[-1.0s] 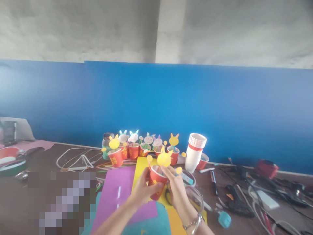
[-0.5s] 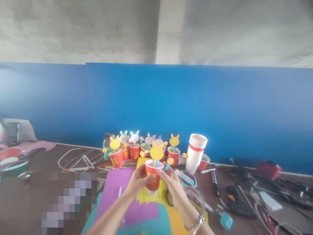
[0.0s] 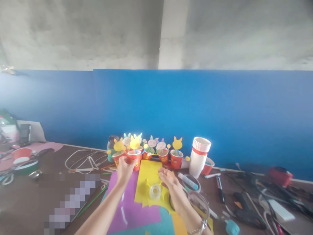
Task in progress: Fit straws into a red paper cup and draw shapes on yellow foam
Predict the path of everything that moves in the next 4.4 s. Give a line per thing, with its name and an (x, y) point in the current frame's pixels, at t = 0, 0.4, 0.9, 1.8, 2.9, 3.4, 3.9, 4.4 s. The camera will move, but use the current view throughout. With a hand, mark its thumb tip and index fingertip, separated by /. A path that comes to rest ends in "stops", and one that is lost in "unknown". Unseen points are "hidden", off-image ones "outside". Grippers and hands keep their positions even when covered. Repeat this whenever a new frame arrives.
red paper cup: hidden hidden hidden hidden (201, 141) (200, 143) (207, 126) (151, 178)
clear tape roll: (155, 191) (155, 191) (155, 191) (158, 189) (151, 185) (151, 184) (151, 184) hidden
left hand: (135, 159)/(129, 158) (134, 161)/(130, 159) (133, 161)/(128, 159) (156, 198)/(161, 182) (150, 185)/(153, 177) (150, 185)/(153, 177) (150, 184)/(153, 176) (152, 181)/(150, 171)
right hand: (160, 172)/(159, 169) (158, 174)/(157, 173) (157, 175)/(156, 174) (178, 195)/(173, 187) (209, 147)/(203, 144) (209, 146)/(202, 147) (215, 130)/(212, 130) (156, 184)/(155, 190)

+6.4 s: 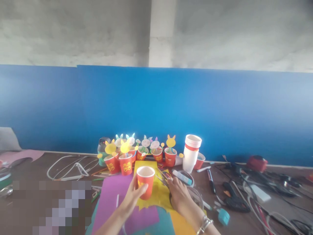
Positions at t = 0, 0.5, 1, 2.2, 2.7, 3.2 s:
red paper cup: (145, 182) (142, 178) (139, 178) (143, 185) stops
black-handled scissors: (169, 187) (169, 189) (170, 192) (169, 195) (170, 195) (171, 197)
left hand: (147, 183)/(146, 170) (148, 182)/(140, 167) (143, 178)/(141, 168) (150, 184)/(149, 176) stops

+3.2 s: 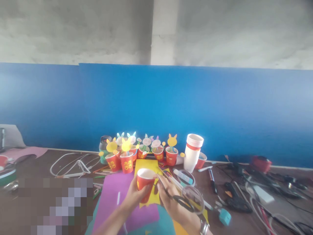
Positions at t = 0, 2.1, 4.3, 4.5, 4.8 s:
red paper cup: (145, 184) (151, 184) (150, 179) (152, 179) (154, 184)
left hand: (152, 182)/(151, 176) (149, 174)/(150, 178) (154, 180)/(155, 190) (153, 180)/(155, 185) (154, 182)/(157, 184)
right hand: (158, 187)/(152, 183) (161, 178)/(158, 179) unknown

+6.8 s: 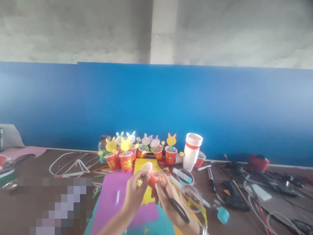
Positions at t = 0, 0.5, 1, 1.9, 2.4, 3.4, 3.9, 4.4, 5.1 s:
red paper cup: (150, 176) (150, 174) (151, 175) (149, 178) (151, 180) (140, 174) (145, 177) (142, 176) (139, 173)
black-handled scissors: (168, 197) (166, 195) (164, 197) (174, 190) (170, 196) (164, 203) stops
thin wooden stick: hidden hidden hidden hidden hidden hidden (181, 188) (174, 175) (173, 194)
left hand: (149, 175)/(151, 179) (148, 176)/(149, 181) (149, 178)/(150, 183) (147, 173)/(148, 176) (154, 179)/(148, 163) (145, 173)/(142, 163) (152, 178)/(147, 168) (147, 174)/(143, 165) (144, 173)/(140, 163)
right hand: (158, 183)/(153, 181) (158, 176)/(155, 197) (159, 178)/(155, 193) (160, 179)/(163, 192) unknown

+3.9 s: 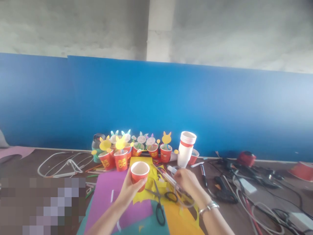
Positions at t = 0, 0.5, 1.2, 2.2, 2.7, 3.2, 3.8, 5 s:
red paper cup: (140, 176) (137, 175) (134, 171) (140, 177) (140, 175) (141, 173) (137, 169) (135, 172)
thin wooden stick: (175, 184) (169, 172) (168, 190) (174, 174) (175, 180) (173, 182) (158, 193) (150, 189)
left hand: (147, 177)/(143, 166) (142, 172)/(138, 163) (139, 171)/(135, 161) (140, 170)/(139, 168) (139, 170)/(142, 172) (139, 171)/(141, 176) (139, 171)/(137, 167) (142, 177)/(138, 162)
right hand: (179, 177)/(176, 181) (166, 169)/(166, 172) (167, 194)/(163, 193) (162, 172)/(162, 178) (160, 176)/(158, 180) (157, 178)/(155, 180) (153, 174)/(147, 184) (147, 180)/(144, 192)

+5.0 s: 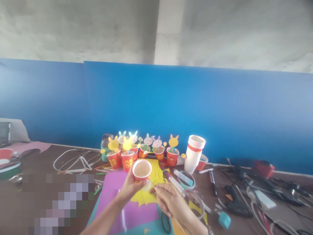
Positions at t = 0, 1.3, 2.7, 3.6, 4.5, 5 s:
black-handled scissors: (166, 221) (166, 221) (166, 221) (166, 221) (166, 221) (169, 184)
thin wooden stick: (156, 192) (153, 190) (151, 189) (165, 194) hidden hidden
left hand: (148, 179)/(145, 163) (150, 181)/(147, 167) (148, 185)/(146, 172) (147, 177)/(141, 164) (152, 183)/(147, 170) (151, 183)/(147, 168)
right hand: (154, 183)/(150, 194) (152, 184)/(149, 195) (150, 192)/(156, 203) (169, 198)/(174, 208) (169, 202)/(159, 192) (168, 183)/(161, 174)

